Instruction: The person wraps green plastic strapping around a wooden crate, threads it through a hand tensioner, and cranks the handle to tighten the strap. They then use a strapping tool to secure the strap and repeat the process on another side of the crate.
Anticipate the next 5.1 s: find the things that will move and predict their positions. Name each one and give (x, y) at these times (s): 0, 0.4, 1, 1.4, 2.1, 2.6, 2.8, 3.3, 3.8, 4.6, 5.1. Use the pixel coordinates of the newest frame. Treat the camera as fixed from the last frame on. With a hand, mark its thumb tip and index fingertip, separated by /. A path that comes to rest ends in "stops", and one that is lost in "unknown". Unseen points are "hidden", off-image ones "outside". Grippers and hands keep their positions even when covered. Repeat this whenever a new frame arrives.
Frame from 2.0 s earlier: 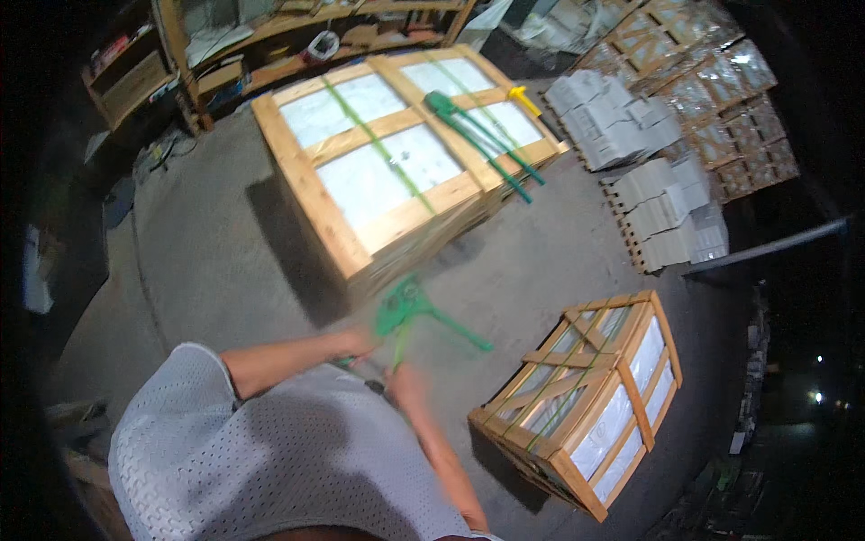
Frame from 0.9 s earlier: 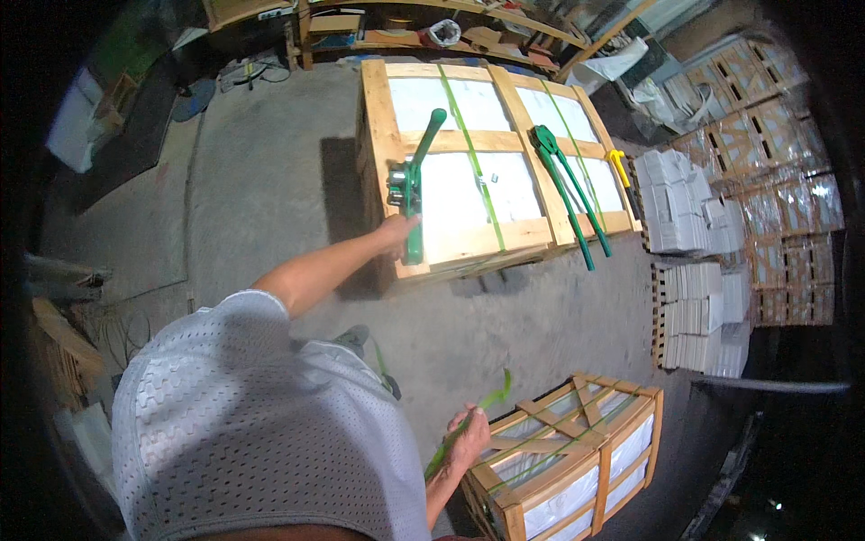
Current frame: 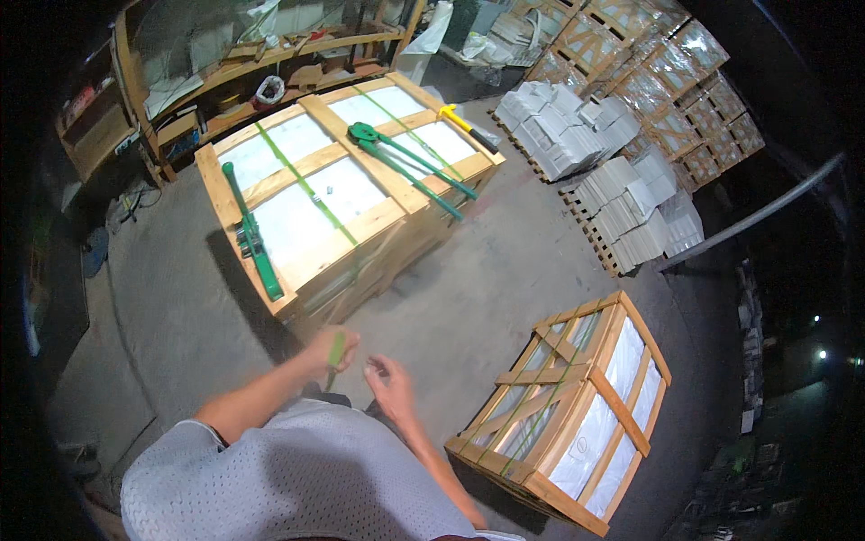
long green plastic strap: (335, 356) (400, 401) (383, 384) (385, 375) (386, 351) (387, 314) (389, 314) (388, 327) (384, 342) (430, 359) (419, 308)
left hand: (357, 338)/(351, 351) (396, 390)/(400, 392) (389, 376)/(388, 386) (395, 385)/(383, 401) (367, 364)/(370, 376) (359, 338)/(364, 352) (360, 338)/(364, 353) (360, 356)/(361, 367) (363, 361)/(362, 368) (386, 383)/(375, 390) (379, 338)/(373, 334)
right hand: (367, 370)/(372, 360) (401, 391)/(398, 376) (392, 373)/(389, 360) (385, 351)/(378, 365) (414, 326)/(408, 342) (395, 320)/(385, 319) (375, 322)/(366, 318) (384, 326)/(380, 328) (371, 351)/(361, 350) (482, 320)/(474, 323) (511, 249)/(505, 264)

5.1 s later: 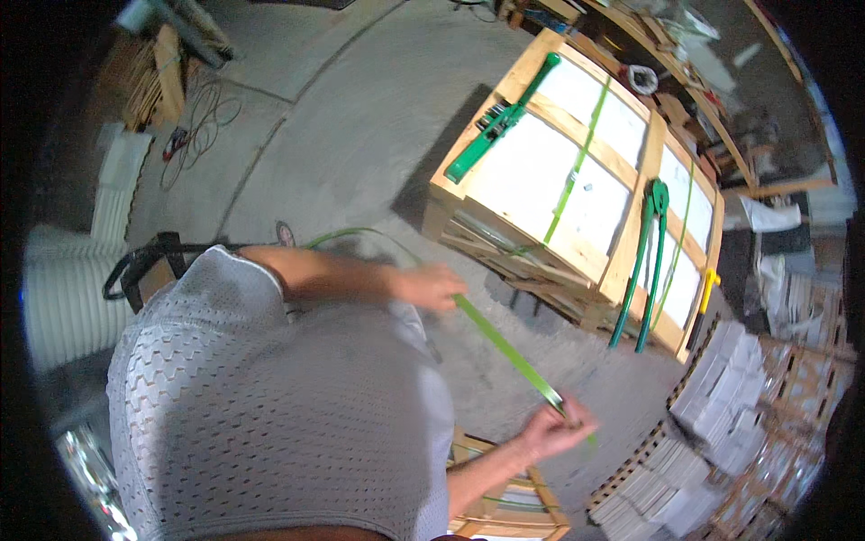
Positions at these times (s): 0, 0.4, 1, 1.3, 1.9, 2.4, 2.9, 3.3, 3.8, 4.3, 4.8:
long green plastic strap: (500, 344) (518, 318) (551, 314) (547, 340) (524, 347) (555, 380) (563, 357) (517, 383) (604, 415) (648, 436) (686, 424)
left hand: (451, 308)/(454, 299) (455, 308)/(451, 304) (512, 317)/(501, 305) (460, 327)/(455, 316) (640, 390)/(629, 383) (466, 366)/(453, 364) (504, 374)/(492, 370) (383, 331)/(379, 326) (515, 380)/(502, 376) (609, 428)/(595, 426) (590, 406)/(571, 403)
right hand: (595, 425)/(576, 424) (601, 336)/(583, 319) (668, 303)/(654, 329) (692, 347)/(676, 357) (675, 369)/(660, 366) (708, 406)/(699, 395) (555, 359)/(545, 361) (604, 390)/(592, 395) (677, 446)/(676, 439) (702, 443)/(693, 452) (757, 457)/(754, 452)

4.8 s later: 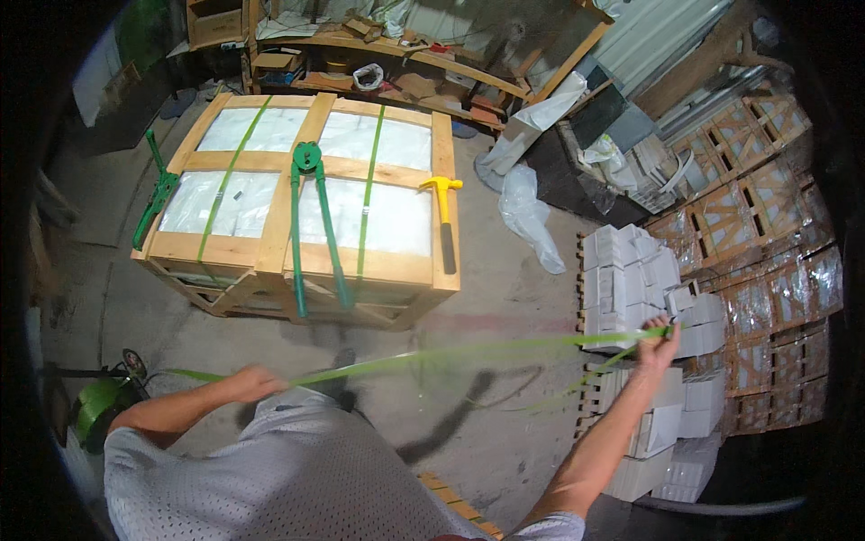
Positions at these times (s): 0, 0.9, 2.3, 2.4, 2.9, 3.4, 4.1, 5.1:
long green plastic strap: (446, 352) (526, 367) (406, 295) (402, 357) (440, 174) (453, 87) (337, 186) (169, 353)
left hand: (285, 385)/(276, 391) (406, 385)/(398, 382) (161, 333)/(155, 336) (122, 333)/(118, 337) (143, 245)/(138, 257) (317, 129)/(312, 143) (306, 248)/(301, 258) (119, 418)/(117, 428)
right hand: (674, 318)/(663, 316) (692, 309)/(688, 317) (650, 317)/(644, 326) (652, 318)/(646, 328) (627, 327)/(615, 334) (528, 276)/(522, 286) (429, 342)/(422, 349) (407, 367)/(406, 373)

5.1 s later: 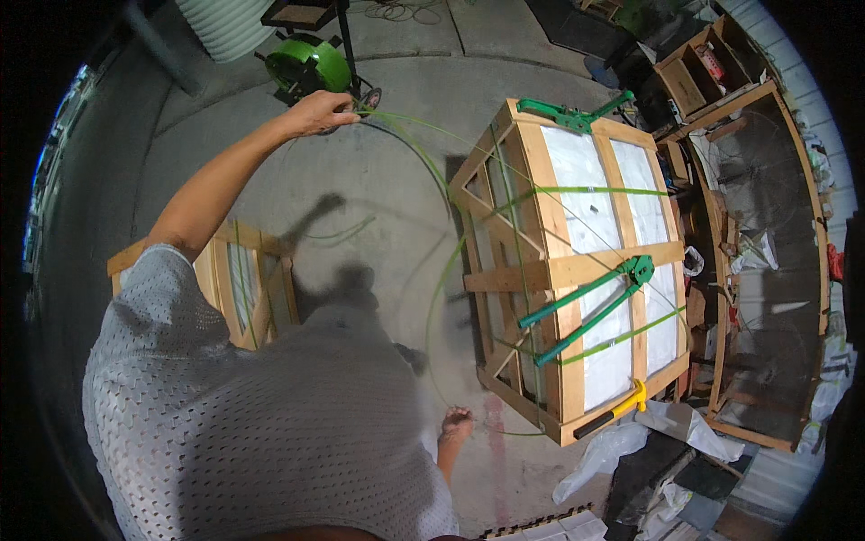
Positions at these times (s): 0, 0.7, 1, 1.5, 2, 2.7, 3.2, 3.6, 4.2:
long green plastic strap: (439, 176) (501, 45) outside (654, 50) (663, 94) (415, 154) (374, 172) (417, 146) (330, 167)
left hand: (357, 119)/(340, 115) outside outside outside (610, 44)/(604, 45) (459, 109)/(457, 109) (409, 114)/(408, 113) (391, 106)/(392, 104) (429, 136)/(428, 135)
right hand: (468, 410)/(464, 412) (449, 357)/(445, 356) (464, 341)/(462, 337) (442, 318)/(439, 310) (440, 282)/(438, 272) (425, 277)/(423, 273) (402, 288)/(395, 287) (425, 273)/(416, 265) (368, 227)/(361, 228)

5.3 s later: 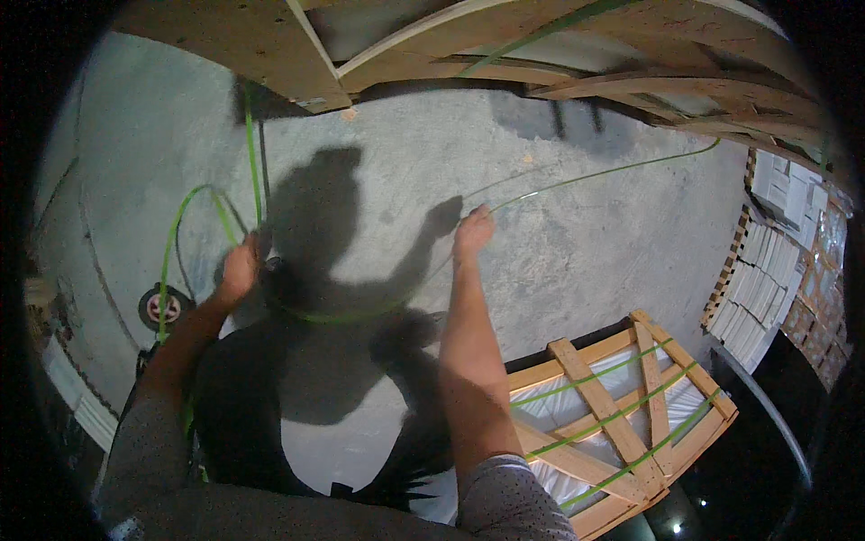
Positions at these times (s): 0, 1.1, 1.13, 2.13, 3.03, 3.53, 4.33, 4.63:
long green plastic strap: (365, 314) (162, 234) (163, 233) (311, 96) (398, 89) (390, 94) (407, 101) (413, 105)
left hand: (254, 236)/(252, 235) (341, 164)/(337, 164) (338, 162)/(335, 163) (355, 140)/(355, 144) (334, 66)/(364, 73) (347, 102)/(338, 97) (383, 105)/(373, 100) (377, 113)/(367, 104)
right hand: (460, 212)/(463, 212) (378, 119)/(360, 139) (382, 116)/(367, 135) (577, 165)/(569, 176) (438, 86)/(435, 97) (444, 74)/(439, 83) (312, 115)/(310, 118) (306, 115)/(308, 103)

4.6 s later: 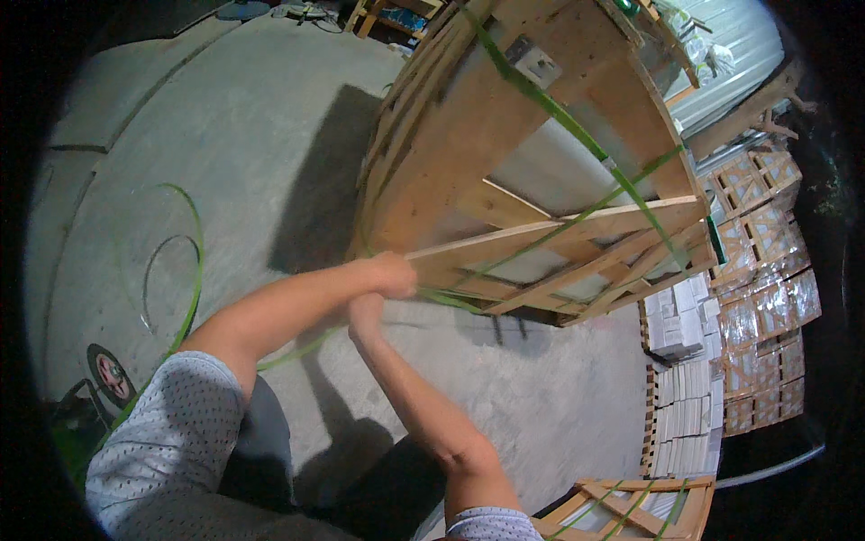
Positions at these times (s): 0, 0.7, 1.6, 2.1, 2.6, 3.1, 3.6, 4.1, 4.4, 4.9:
green strap tensioner: (627, 7) (627, 7) (578, 292) (443, 408) (438, 411) (438, 408) (441, 408) (555, 313) (557, 249) (433, 330)
left hand: (411, 293)/(399, 287) (412, 292)/(406, 291) (413, 288)/(403, 285) (415, 282)/(401, 277) (416, 281)/(400, 275) (415, 282)/(399, 275) (413, 282)/(397, 277) (419, 278)/(404, 274) (424, 279)/(409, 273) (427, 276)/(407, 270)
right hand: (354, 280)/(352, 273) (668, 40)/(664, 64) (549, 338)/(549, 347) (429, 438)/(431, 441) (501, 402)/(489, 401) (423, 417)/(425, 427) (423, 422)/(426, 432) (538, 324)/(535, 326) (547, 256)/(541, 258) (428, 329)/(427, 330)

